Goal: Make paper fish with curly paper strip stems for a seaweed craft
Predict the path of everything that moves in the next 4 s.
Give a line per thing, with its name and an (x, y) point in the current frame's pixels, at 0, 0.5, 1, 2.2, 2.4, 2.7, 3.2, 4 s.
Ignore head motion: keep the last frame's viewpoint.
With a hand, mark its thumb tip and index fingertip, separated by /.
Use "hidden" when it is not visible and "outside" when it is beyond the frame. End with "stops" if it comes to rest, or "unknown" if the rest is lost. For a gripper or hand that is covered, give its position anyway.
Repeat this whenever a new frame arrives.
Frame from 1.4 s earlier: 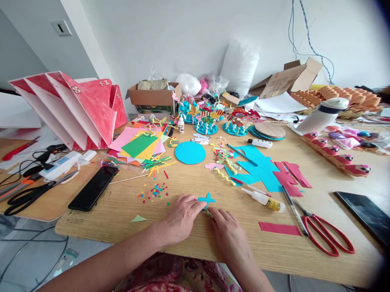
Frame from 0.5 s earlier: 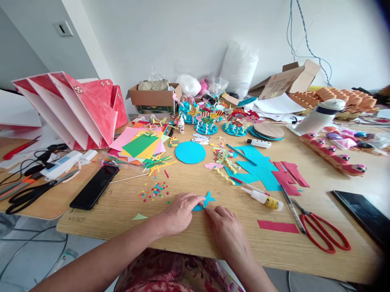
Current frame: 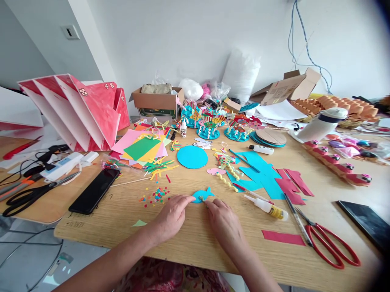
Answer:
blue paper fish with green curly stem: (202, 195) (199, 176) stops
yellow paper fish with red and green stripes: (175, 146) (175, 146) (175, 146) (175, 146) (178, 146) (177, 145) (181, 148) (193, 155)
left hand: (179, 209)/(197, 201) (174, 212)/(192, 203) (172, 212)/(190, 205) (178, 147)/(178, 144) (180, 149)/(181, 146) (181, 149)/(180, 146) (178, 142)/(178, 140) (185, 152)/(188, 153)
right hand: (211, 208)/(205, 208) (207, 184)/(202, 184) (207, 176)/(204, 179) (184, 205)/(178, 209) (184, 205)/(178, 209) (184, 205)/(179, 210) (186, 205)/(181, 211) (201, 187)/(207, 173)

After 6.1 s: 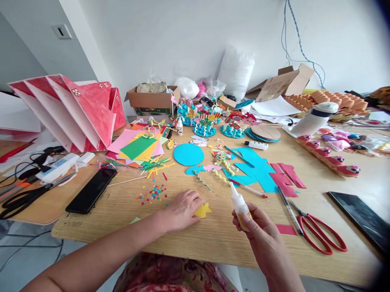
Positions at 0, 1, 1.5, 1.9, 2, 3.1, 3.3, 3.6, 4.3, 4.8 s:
yellow paper fish with red and green stripes: (202, 211) (206, 248) (191, 194) (197, 192) (199, 193) (196, 213) stops
glue bottle with yellow label: (241, 210) (234, 211) (232, 215) (231, 205) (229, 202) (237, 213) (228, 208) (218, 204) (209, 201) (208, 201)
left hand: (199, 221)/(205, 207) (201, 256)/(206, 252) (191, 197)/(189, 196) (193, 190)/(193, 195) (194, 191)/(195, 197) (189, 213)/(194, 215) (192, 229)/(199, 219) (193, 235)/(201, 221) stops
right hand: (241, 212)/(237, 209) (233, 213)/(231, 210) (234, 213)/(226, 208) (233, 202)/(224, 191) (232, 200)/(222, 192) (231, 214)/(235, 210) (221, 210)/(226, 204) (211, 207)/(214, 201) (201, 206)/(205, 204) (200, 205)/(206, 206)

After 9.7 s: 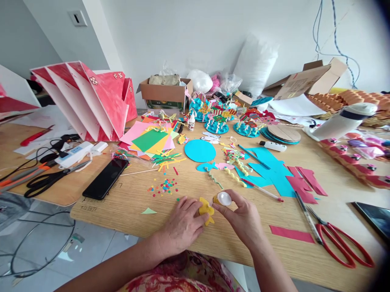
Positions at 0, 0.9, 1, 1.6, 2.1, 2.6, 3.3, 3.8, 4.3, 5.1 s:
glue bottle with yellow label: (222, 200) (222, 199) (220, 200) (223, 200) (219, 200) (222, 201) (218, 202) (222, 200) (219, 202) (246, 203)
right hand: (213, 203)/(219, 203) (213, 203)/(219, 204) (212, 202)/(218, 203) (215, 203)/(221, 204) (212, 205)/(218, 205) (213, 204)/(219, 205) (212, 206)/(218, 207) (214, 203)/(220, 204) (211, 205)/(217, 207) (248, 201)/(246, 198)

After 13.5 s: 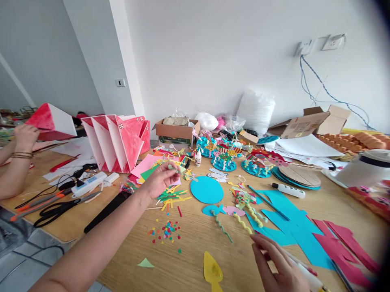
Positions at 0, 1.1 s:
green curly paper strip: (186, 173) (226, 261)
left hand: (178, 171)/(175, 171) (220, 260)/(222, 259)

